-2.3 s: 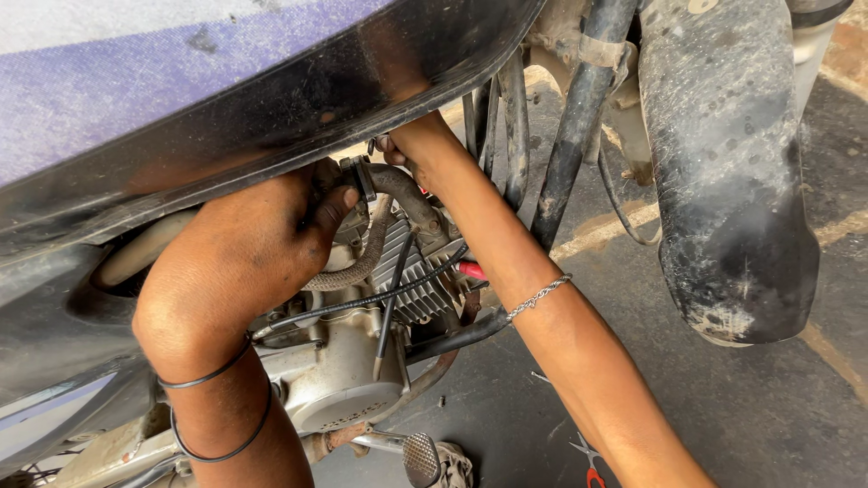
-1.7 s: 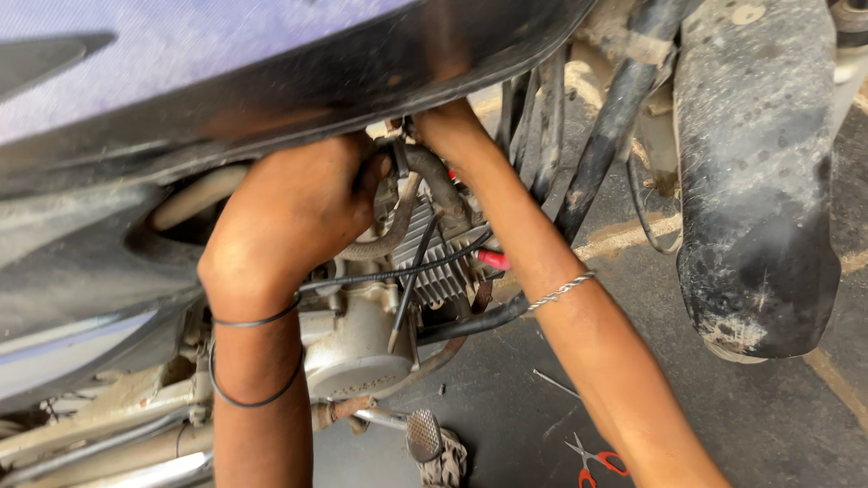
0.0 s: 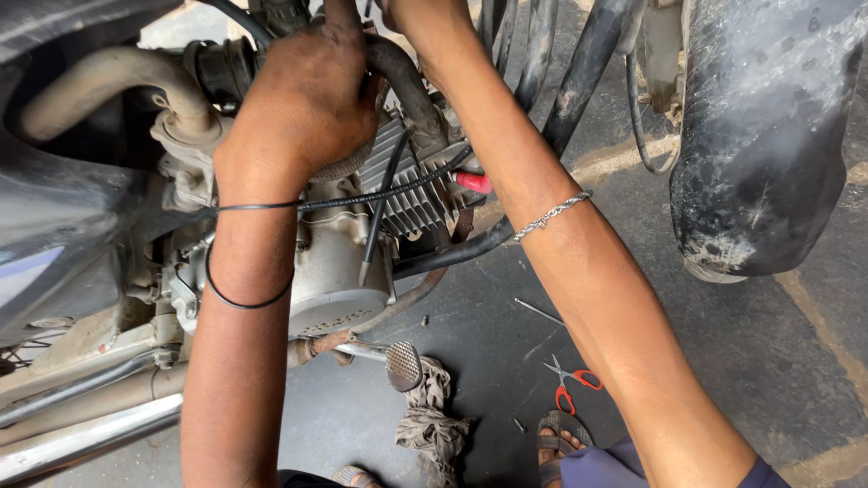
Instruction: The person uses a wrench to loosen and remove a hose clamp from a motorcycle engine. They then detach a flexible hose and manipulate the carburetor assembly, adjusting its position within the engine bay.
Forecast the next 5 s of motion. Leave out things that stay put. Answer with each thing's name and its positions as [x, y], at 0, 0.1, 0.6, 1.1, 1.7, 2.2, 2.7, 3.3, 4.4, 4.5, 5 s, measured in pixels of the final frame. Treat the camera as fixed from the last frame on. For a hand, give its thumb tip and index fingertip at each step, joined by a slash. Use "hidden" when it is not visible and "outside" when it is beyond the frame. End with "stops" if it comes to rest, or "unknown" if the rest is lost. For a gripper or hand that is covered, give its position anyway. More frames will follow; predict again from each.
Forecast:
left hand: [371, 84]/[341, 10] [372, 87]/[339, 0] [366, 98]/outside [367, 94]/outside [366, 97]/outside [366, 98]/outside [369, 101]/outside [369, 92]/outside [370, 100]/outside [368, 103]/outside [365, 100]/outside
right hand: outside outside outside outside outside outside outside/[354, 3] outside outside outside outside

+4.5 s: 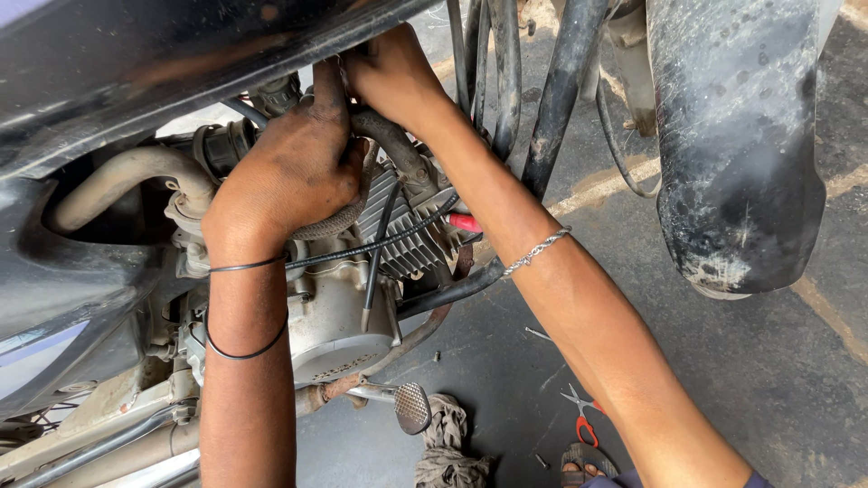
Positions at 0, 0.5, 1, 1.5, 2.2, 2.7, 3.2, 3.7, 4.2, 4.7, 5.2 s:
left hand: [361, 157]/[316, 50] [357, 155]/[316, 46] [361, 150]/[330, 65] [363, 152]/[323, 44] [364, 149]/[330, 50] [358, 155]/[316, 40] [362, 148]/[331, 57] [360, 152]/[321, 42] [362, 151]/[328, 49] [361, 152]/[321, 46] [364, 152]/[323, 40]
right hand: [346, 49]/[341, 38] [369, 19]/[361, 42] [350, 51]/[346, 61] [378, 29]/[374, 31] [356, 46]/[350, 44] [370, 27]/[363, 30] [358, 49]/[352, 59] [371, 29]/[371, 38] [360, 42]/[359, 53] [355, 35]/[348, 50] [377, 16]/[372, 36]

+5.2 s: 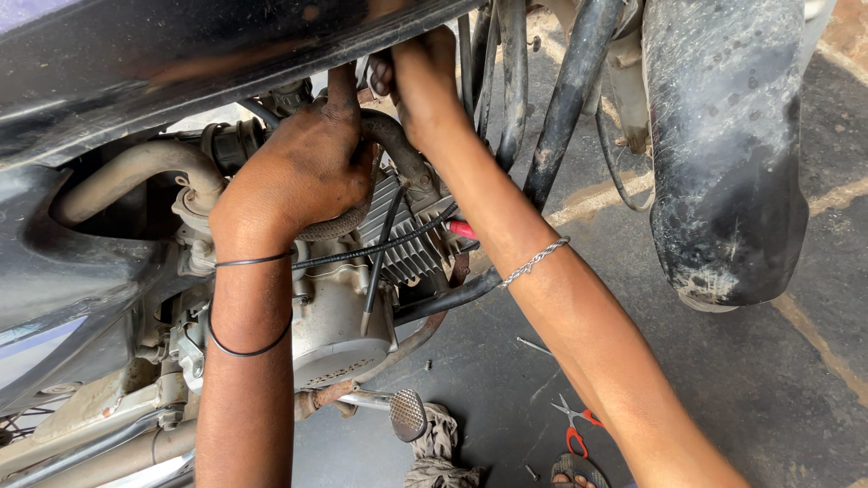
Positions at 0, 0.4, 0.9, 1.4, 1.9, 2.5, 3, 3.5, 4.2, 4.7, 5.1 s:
small metal wrench: [364, 73] [373, 64] [369, 69] [365, 73] [361, 76] hidden hidden hidden [399, 62] [394, 63] [389, 63]
left hand: [368, 157]/[334, 46] [366, 158]/[339, 54] [363, 157]/[336, 55] [366, 154]/[339, 58] [366, 153]/[342, 62] [364, 158]/[345, 43] [371, 156]/[360, 44] [376, 152]/[363, 37] [372, 150]/[364, 43] [368, 150]/[355, 33] [368, 152]/[354, 39]
right hand: [384, 27]/[378, 45] [370, 40]/[369, 56] [362, 53]/[361, 59] [372, 40]/[365, 55] [365, 52]/[358, 61] [396, 29]/[395, 41] [391, 47]/[384, 55] [407, 15]/[402, 34] [401, 44]/[399, 52] [392, 22]/[386, 36] [400, 38]/[394, 47]

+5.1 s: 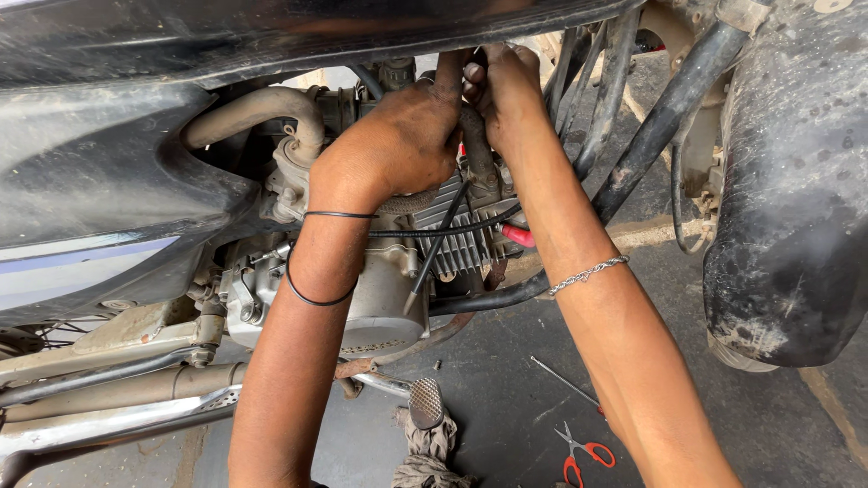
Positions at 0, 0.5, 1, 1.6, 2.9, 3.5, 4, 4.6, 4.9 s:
small metal wrench: [469, 64] [468, 65] [467, 66] hidden hidden [461, 65] [450, 77] [456, 75] [456, 70]
left hand: [438, 144]/[451, 34] [440, 142]/[452, 36] [442, 141]/[450, 35] [440, 138]/[442, 30] [443, 140]/[436, 31] [445, 141]/[430, 33] [445, 140]/[435, 44] [440, 140]/[434, 31] [444, 139]/[439, 40]
right hand: [486, 42]/[478, 50] [471, 39]/[465, 32] [475, 46]/[465, 52] [488, 24]/[474, 39] [458, 35]/[449, 36] [495, 22]/[480, 38] [450, 52]/[451, 62] [473, 37]/[462, 46] [471, 45]/[463, 55]

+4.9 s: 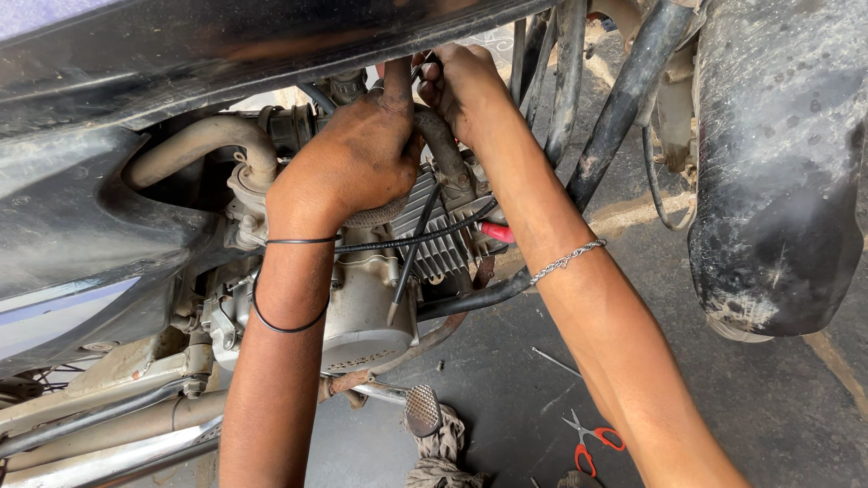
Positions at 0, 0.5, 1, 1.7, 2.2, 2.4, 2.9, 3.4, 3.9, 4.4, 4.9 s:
small metal wrench: [420, 70] [415, 70] [424, 70] [423, 68] [423, 67] [421, 69] [412, 75] [419, 69] [414, 76] [428, 49] [420, 74]
left hand: [411, 143]/[392, 45] [408, 147]/[386, 42] [407, 145]/[389, 43] [410, 146]/[383, 38] [497, 251]/[509, 213] [452, 239]/[463, 206] [463, 218]/[464, 204] [474, 229]/[473, 195] [479, 242]/[480, 204] [481, 234]/[485, 201] [485, 223]/[485, 201]
right hand: [432, 44]/[425, 54] [416, 49]/[417, 51] [436, 42]/[430, 51] [448, 12]/[430, 28] [442, 33]/[433, 44] [436, 38]/[427, 48] [413, 43]/[407, 53] [442, 26]/[435, 40] [416, 43]/[407, 60] [458, 12]/[450, 23] [427, 44]/[416, 52]

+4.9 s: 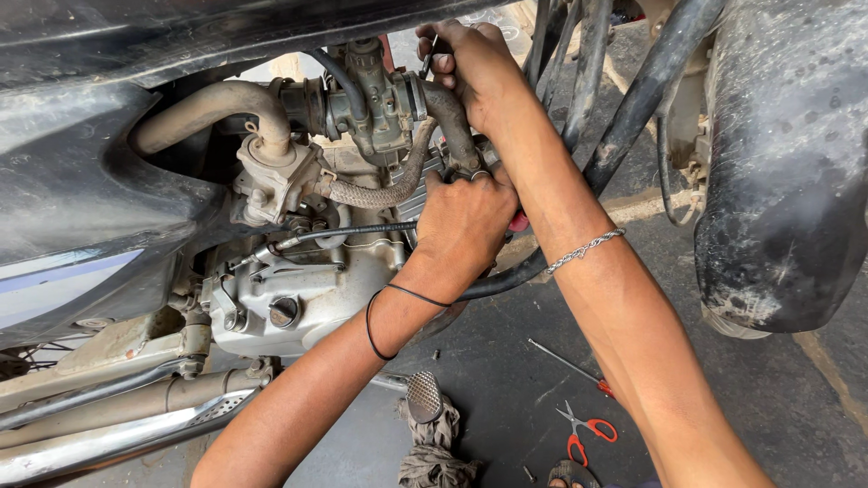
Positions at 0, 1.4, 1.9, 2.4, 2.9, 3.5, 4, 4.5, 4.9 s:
right hand: [439, 25]/[427, 32] [440, 8]/[435, 25] [439, 20]/[428, 37] [424, 20]/[420, 32] [420, 15]/[414, 32] outside/[441, 20] [434, 24]/[421, 38] [429, 21]/[423, 30] [448, 5]/[443, 28]

